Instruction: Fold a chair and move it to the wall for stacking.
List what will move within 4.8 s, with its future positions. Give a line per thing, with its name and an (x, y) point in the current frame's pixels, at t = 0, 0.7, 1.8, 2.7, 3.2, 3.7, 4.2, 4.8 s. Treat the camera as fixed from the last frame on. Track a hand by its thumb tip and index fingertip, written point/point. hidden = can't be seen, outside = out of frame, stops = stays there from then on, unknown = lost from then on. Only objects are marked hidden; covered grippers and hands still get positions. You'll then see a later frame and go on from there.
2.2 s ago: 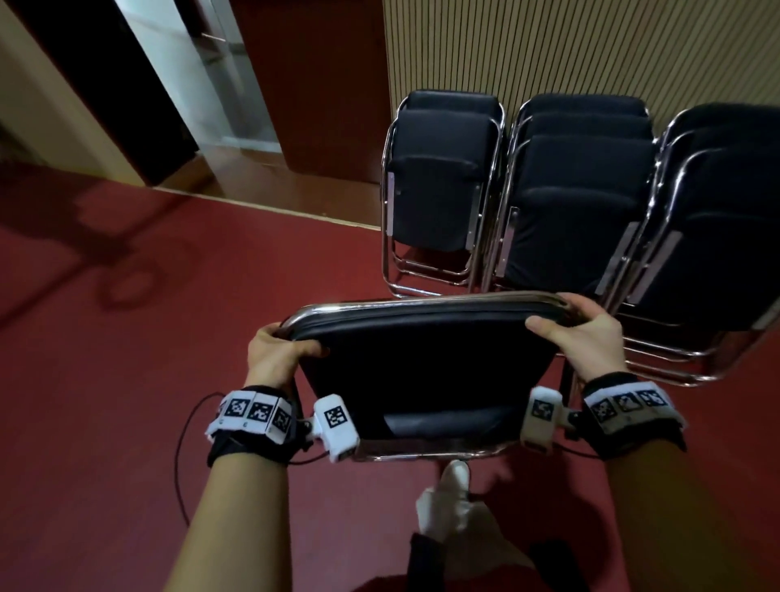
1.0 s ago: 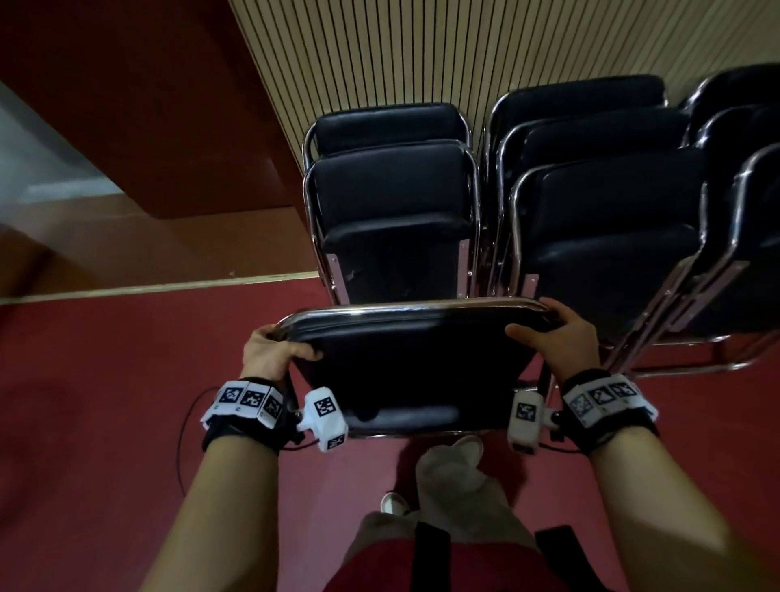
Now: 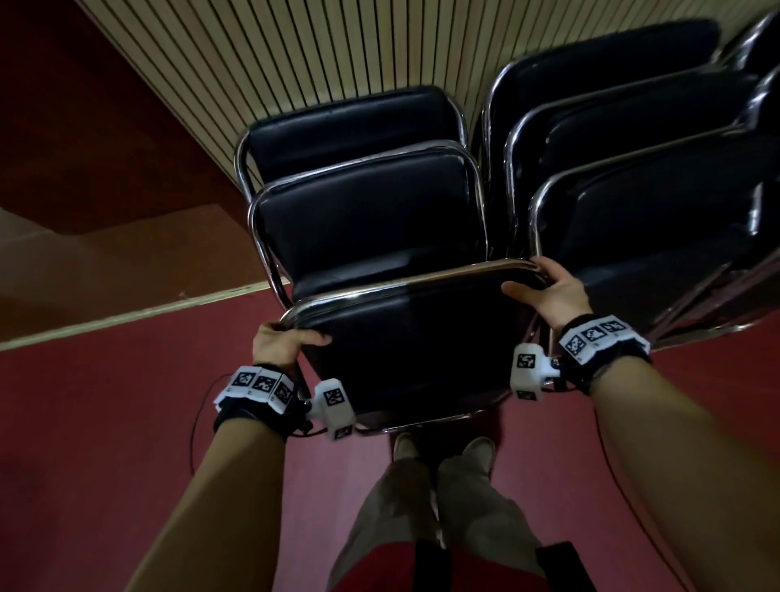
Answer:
black folding chair with chrome frame: (417, 348) (380, 290) (393, 285) (462, 364) hidden hidden hidden hidden
left hand: (333, 338)/(309, 329) (314, 287)/(296, 285) (328, 307)/(334, 319) (777, 269)/outside outside unknown
right hand: (505, 284)/(528, 260) (464, 224)/(497, 208) (465, 301)/(473, 303) outside unknown

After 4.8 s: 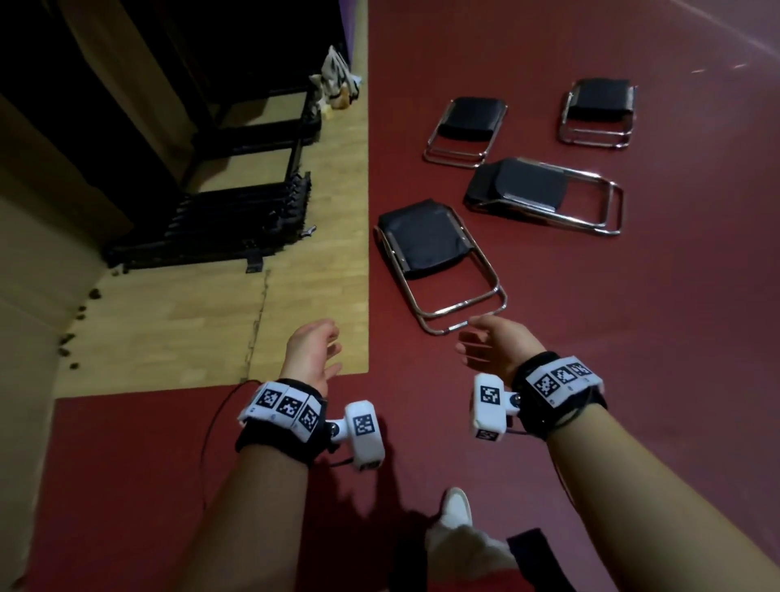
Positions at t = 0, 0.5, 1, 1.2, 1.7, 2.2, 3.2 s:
left hand: (335, 328)/(340, 321) (287, 207)/(291, 205) (312, 123)/(318, 125) (331, 99)/(336, 98) (351, 79)/(356, 79) (377, 72)/(380, 74) (390, 110)/(390, 109)
right hand: (470, 323)/(468, 325) (382, 204)/(381, 208) (378, 137)/(378, 140) (393, 115)/(393, 118) (397, 98)/(396, 99) (392, 104)/(393, 108) (367, 130)/(366, 130)

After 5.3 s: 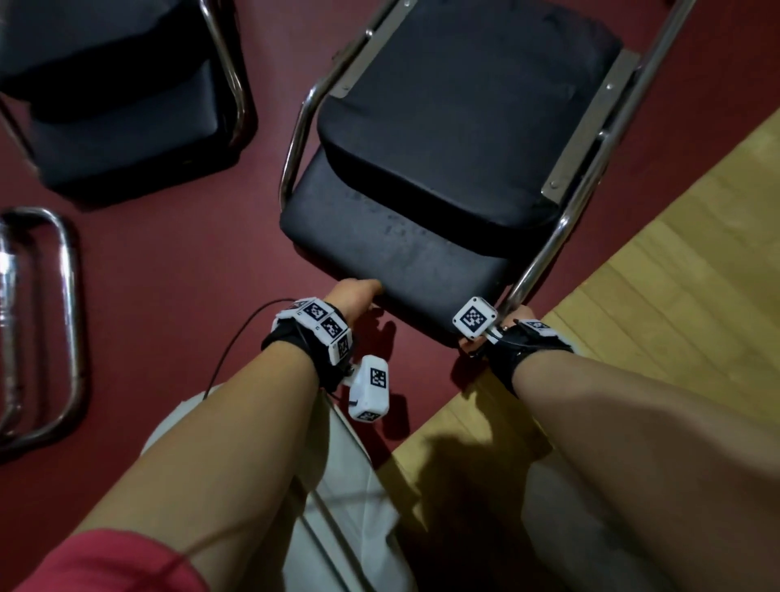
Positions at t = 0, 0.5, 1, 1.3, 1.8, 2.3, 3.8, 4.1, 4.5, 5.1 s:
black folding chair with speckled backrest: (469, 122) (459, 96) (451, 76) (451, 77) (435, 67) (432, 63) hidden hidden hidden hidden
left hand: (383, 293)/(388, 296) (380, 291)/(387, 285) (364, 284)/(374, 284) (361, 275)/(382, 261) (330, 232)/(356, 217) (344, 215)/(374, 217) unknown

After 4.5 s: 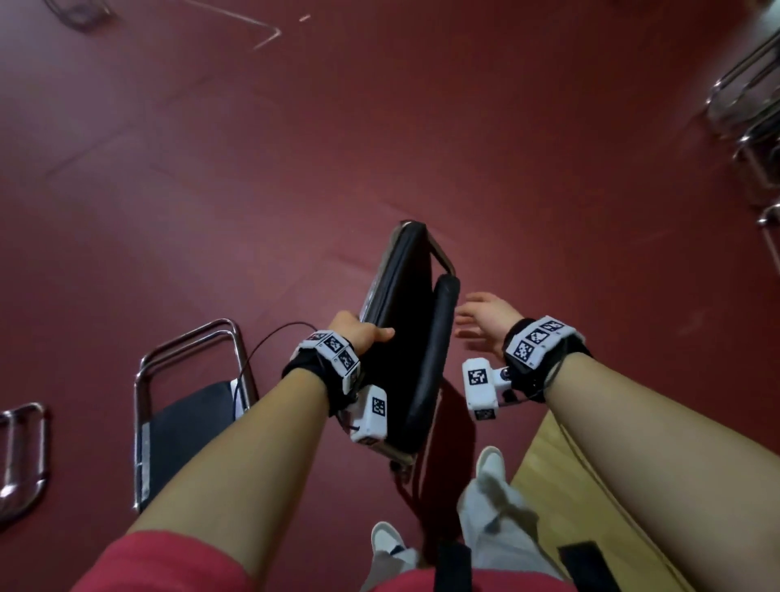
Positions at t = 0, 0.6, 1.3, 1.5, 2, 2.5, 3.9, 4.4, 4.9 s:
black folding chair with speckled backrest: (412, 342) (406, 312) (336, 308) (333, 308) (333, 302) (359, 271) (601, 33) (687, 6) outside
left hand: (394, 330)/(370, 334) (363, 303)/(357, 279) (286, 286)/(262, 286) (255, 295)/(247, 304) (243, 295)/(244, 311) (279, 248)/(266, 270) outside outside outside
right hand: (457, 312)/(460, 301) (437, 273)/(417, 233) (382, 268)/(372, 237) (379, 267)/(372, 236) (376, 256)/(388, 220) (402, 209)/(424, 201) (692, 18)/(720, 20) outside outside

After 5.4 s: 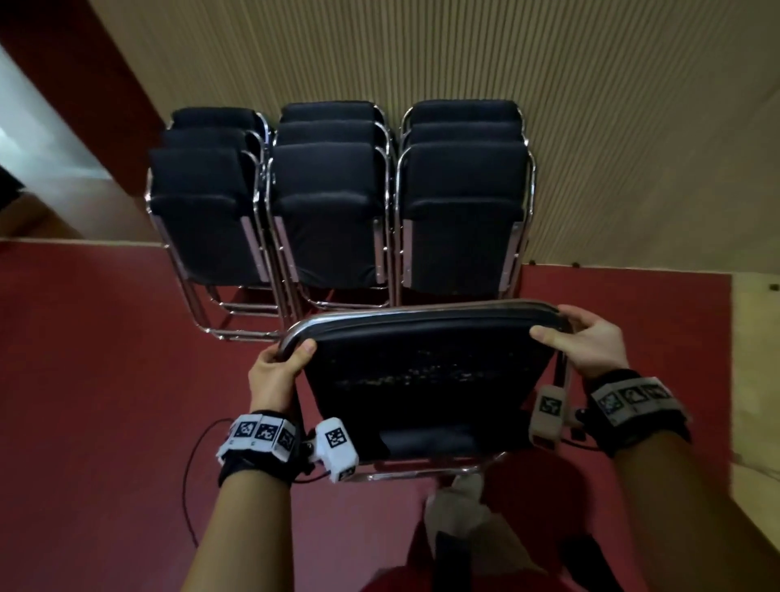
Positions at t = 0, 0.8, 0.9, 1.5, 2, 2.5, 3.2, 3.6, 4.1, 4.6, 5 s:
black folding chair with speckled backrest: (427, 388) (461, 281) (462, 277) (468, 261) (465, 255) (464, 248) (462, 256) (461, 250) (466, 256) stops
left hand: (313, 343)/(294, 342) (393, 215)/(384, 216) (397, 209)/(387, 212) (416, 190)/(402, 203) (411, 192)/(400, 200) (416, 177)/(407, 190) (425, 223)/(424, 233) (432, 220)/(434, 218) (459, 163)/(460, 162) (527, 128)/(533, 124) (730, 254)/(751, 252)
right hand: (535, 328)/(555, 312) (543, 220)/(561, 213) (542, 214)/(563, 209) (538, 193)/(556, 195) (527, 183)/(541, 184) (521, 175)/(537, 179) (514, 225)/(517, 235) (519, 224)/(515, 229) (534, 167)/(531, 168) (622, 167)/(625, 168) outside

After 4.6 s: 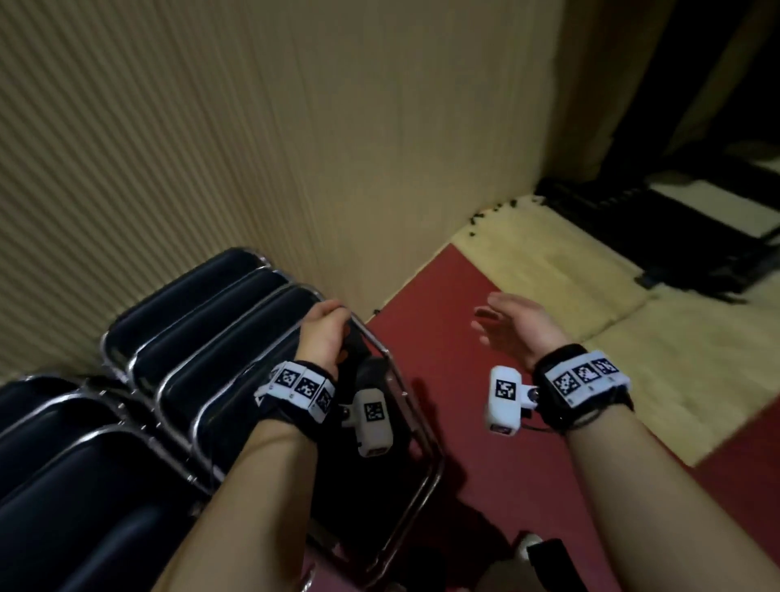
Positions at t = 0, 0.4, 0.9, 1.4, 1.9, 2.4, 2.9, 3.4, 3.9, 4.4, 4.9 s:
left hand: (349, 312)/(347, 302) (680, 343)/(682, 328) outside unknown
right hand: (486, 299)/(487, 297) outside unknown

